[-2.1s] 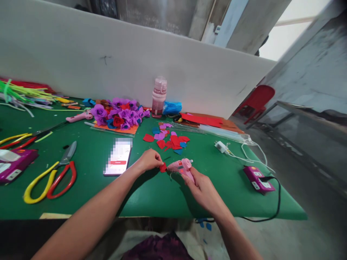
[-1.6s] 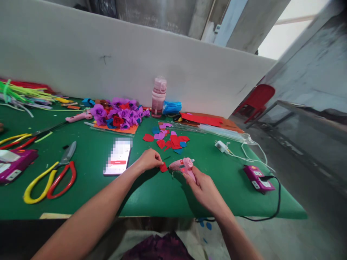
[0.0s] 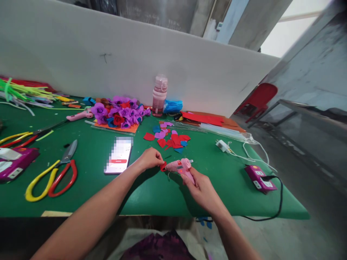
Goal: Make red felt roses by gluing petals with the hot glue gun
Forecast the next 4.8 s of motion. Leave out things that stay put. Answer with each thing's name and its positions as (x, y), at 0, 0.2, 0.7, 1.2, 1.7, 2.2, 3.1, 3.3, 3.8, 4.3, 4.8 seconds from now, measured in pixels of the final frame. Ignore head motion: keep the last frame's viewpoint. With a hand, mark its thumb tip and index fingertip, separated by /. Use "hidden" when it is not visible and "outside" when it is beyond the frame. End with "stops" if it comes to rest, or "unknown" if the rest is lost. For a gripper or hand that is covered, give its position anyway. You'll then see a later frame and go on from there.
pink hot glue gun: (182, 168) (181, 168) (180, 168) (187, 167) (207, 159) (202, 149) (210, 154) stops
red felt petal: (163, 167) (163, 167) (162, 166) (164, 167) (166, 163) (161, 142) (171, 134) (171, 133) (169, 133) stops
thin green wire stem: (166, 157) (166, 157) (166, 158) (167, 157) (166, 154) hidden hidden hidden (160, 144) stops
left hand: (163, 163)/(162, 166) (163, 163)/(163, 166) (163, 163)/(162, 166) (163, 163)/(163, 166) (167, 158)/(164, 161) (161, 137)/(160, 140) (162, 136)/(162, 139) (165, 139)/(162, 142) (167, 141)/(163, 144) stops
right hand: (184, 175)/(182, 175) (183, 175)/(181, 174) (181, 176)/(179, 174) (188, 175)/(188, 179) (210, 162)/(205, 165) (202, 143)/(202, 144) (173, 133)/(176, 141) (173, 134)/(176, 141) (171, 133)/(170, 139) (171, 132)/(167, 136) (170, 133)/(167, 136)

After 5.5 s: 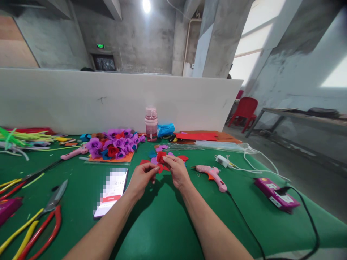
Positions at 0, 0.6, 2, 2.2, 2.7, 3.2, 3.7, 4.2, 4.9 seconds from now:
red felt petal: (161, 157) (161, 157) (161, 157) (155, 160) (154, 161) (155, 162) (152, 161) stops
thin green wire stem: (155, 170) (154, 171) (150, 163) hidden hidden hidden hidden hidden hidden
left hand: (161, 167)/(160, 171) (160, 168)/(160, 171) (153, 162)/(152, 162) (153, 163)/(153, 164) (152, 164)/(153, 165) (153, 164)/(154, 164) (151, 161)/(150, 162) (151, 162)/(150, 163) (152, 164)/(150, 163)
right hand: (162, 157)/(158, 158) (162, 157)/(159, 158) (158, 163)/(160, 156) (154, 168)/(157, 160) (153, 169)/(157, 161) (152, 170)/(156, 162) (148, 169)/(150, 165) (151, 165)/(153, 165) (151, 166)/(154, 166)

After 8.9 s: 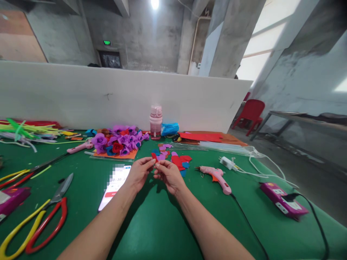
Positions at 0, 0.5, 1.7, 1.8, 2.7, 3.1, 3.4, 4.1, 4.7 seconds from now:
right hand: (155, 164)/(157, 164) (156, 163)/(158, 164) (154, 165)/(154, 165) (154, 165)/(154, 165) (154, 166)/(154, 167) stops

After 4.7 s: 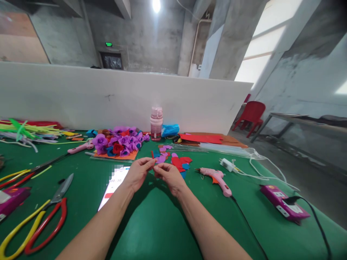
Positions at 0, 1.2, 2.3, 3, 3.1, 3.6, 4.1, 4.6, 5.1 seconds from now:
red felt petal: (153, 155) (155, 153) (148, 152) (163, 160) (163, 160) (164, 159) (156, 147) (150, 145) (154, 150)
thin green wire stem: (153, 165) (154, 164) (151, 163) (158, 166) (159, 168) (160, 169) (153, 163) (150, 157) (151, 159)
left hand: (157, 161)/(156, 163) (154, 158)/(155, 159) (151, 157)/(152, 158) (161, 164)/(160, 167) (163, 166)/(161, 169) (165, 167)/(162, 171) (156, 159)/(155, 161) (153, 157)/(152, 161) (154, 158)/(152, 162)
right hand: (154, 168)/(155, 170) (153, 168)/(154, 169) (152, 172)/(150, 171) (162, 159)/(159, 163) (162, 160)/(159, 163) (162, 160)/(161, 162) (178, 151)/(173, 157) (170, 158)/(171, 163) (164, 166)/(160, 166)

